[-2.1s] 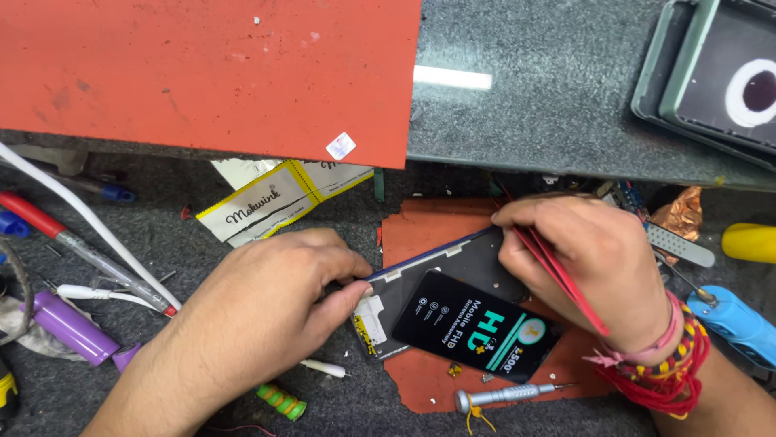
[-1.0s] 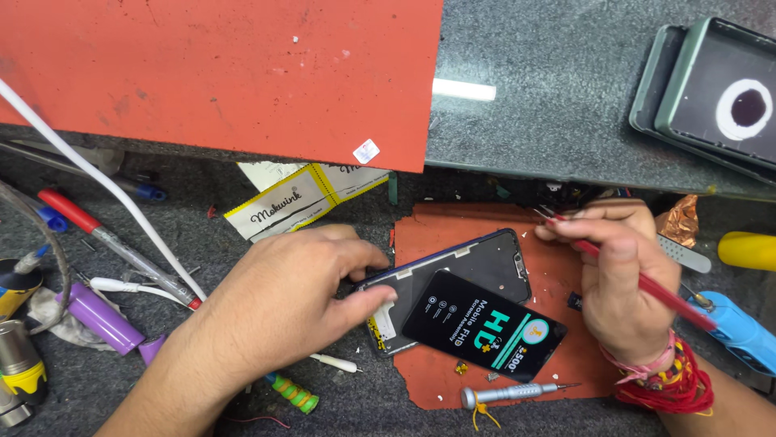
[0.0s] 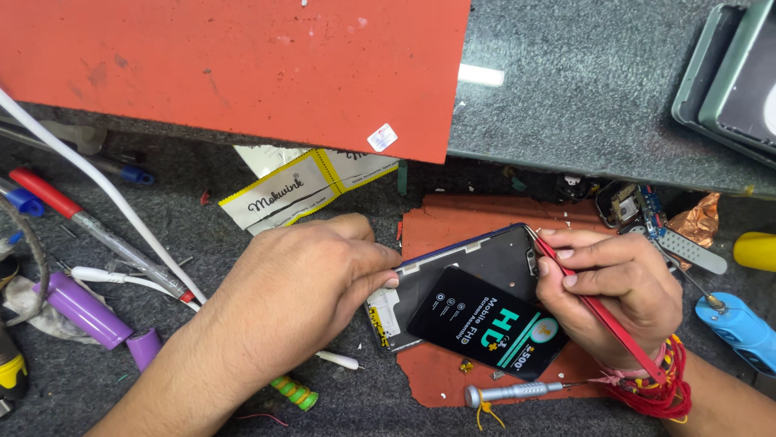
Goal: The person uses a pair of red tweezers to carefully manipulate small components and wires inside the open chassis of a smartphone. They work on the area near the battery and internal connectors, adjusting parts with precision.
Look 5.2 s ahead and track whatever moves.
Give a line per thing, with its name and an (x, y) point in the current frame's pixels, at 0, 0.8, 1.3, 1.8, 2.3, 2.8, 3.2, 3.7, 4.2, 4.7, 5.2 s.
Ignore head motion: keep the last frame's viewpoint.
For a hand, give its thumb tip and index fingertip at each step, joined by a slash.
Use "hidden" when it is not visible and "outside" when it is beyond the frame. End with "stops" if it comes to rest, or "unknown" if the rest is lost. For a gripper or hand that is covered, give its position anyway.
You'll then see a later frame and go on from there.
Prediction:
red tweezers: (594, 305) (599, 302) (627, 260) (700, 315) (700, 309) (658, 331) (650, 331) (649, 341) (644, 333) (641, 342) (624, 339)
left hand: (395, 284)/(392, 270) (388, 288)/(393, 273) (391, 282)/(387, 273) (393, 286)/(391, 262) (397, 296)/(385, 274) (403, 360)/(415, 252) (402, 364)/(419, 256) (404, 368)/(416, 259) stops
right hand: (537, 262)/(575, 276) (542, 260)/(577, 273) (568, 242)/(600, 244) (697, 284)/(655, 276) (626, 275)/(625, 286) (568, 295)/(598, 307) (561, 295)/(595, 304) (562, 308)/(596, 316) (556, 291)/(590, 304) (557, 295)/(591, 312) (548, 286)/(580, 302)

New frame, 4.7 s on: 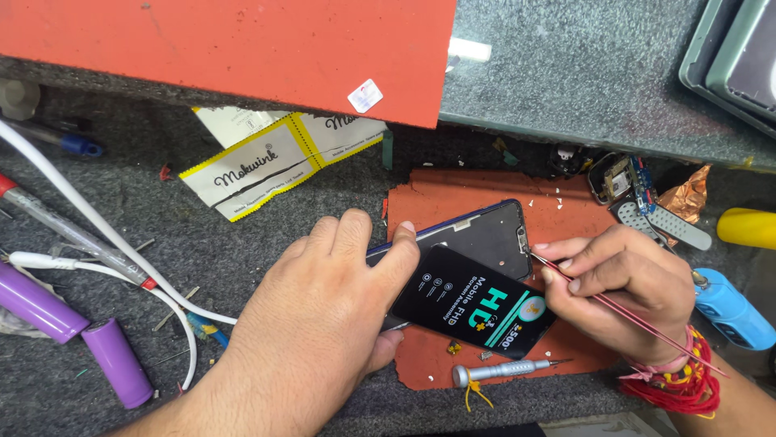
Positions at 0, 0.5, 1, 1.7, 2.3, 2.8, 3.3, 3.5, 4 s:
red tweezers: (628, 314) (611, 312) (616, 315) (608, 305) (617, 306) (617, 299) (624, 300) stops
right hand: (545, 270)/(580, 286) (536, 262)/(569, 277) (541, 264)/(572, 279) (537, 258)/(567, 271) (539, 261)/(573, 277) (541, 256)/(574, 273) (542, 262)/(576, 279) stops

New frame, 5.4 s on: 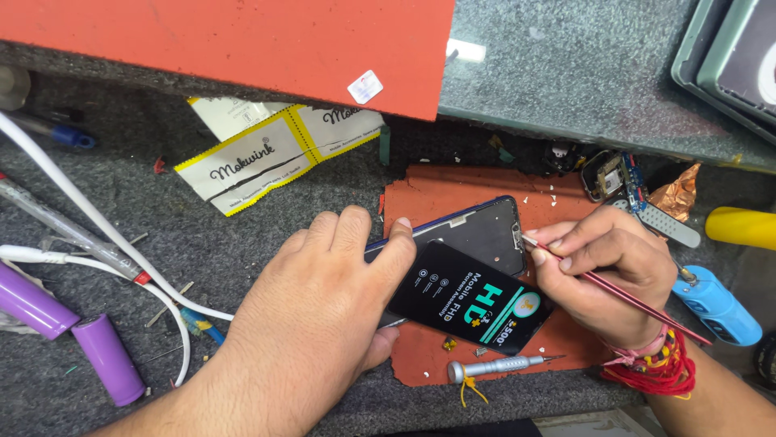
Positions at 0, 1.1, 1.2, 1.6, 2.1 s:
red tweezers: (616, 291) (619, 293) (624, 295) (643, 313) (630, 350)
right hand: (537, 253)/(570, 268) (539, 258)/(572, 271) (539, 260)/(573, 273) (553, 253)/(576, 268) (586, 257)/(553, 264)

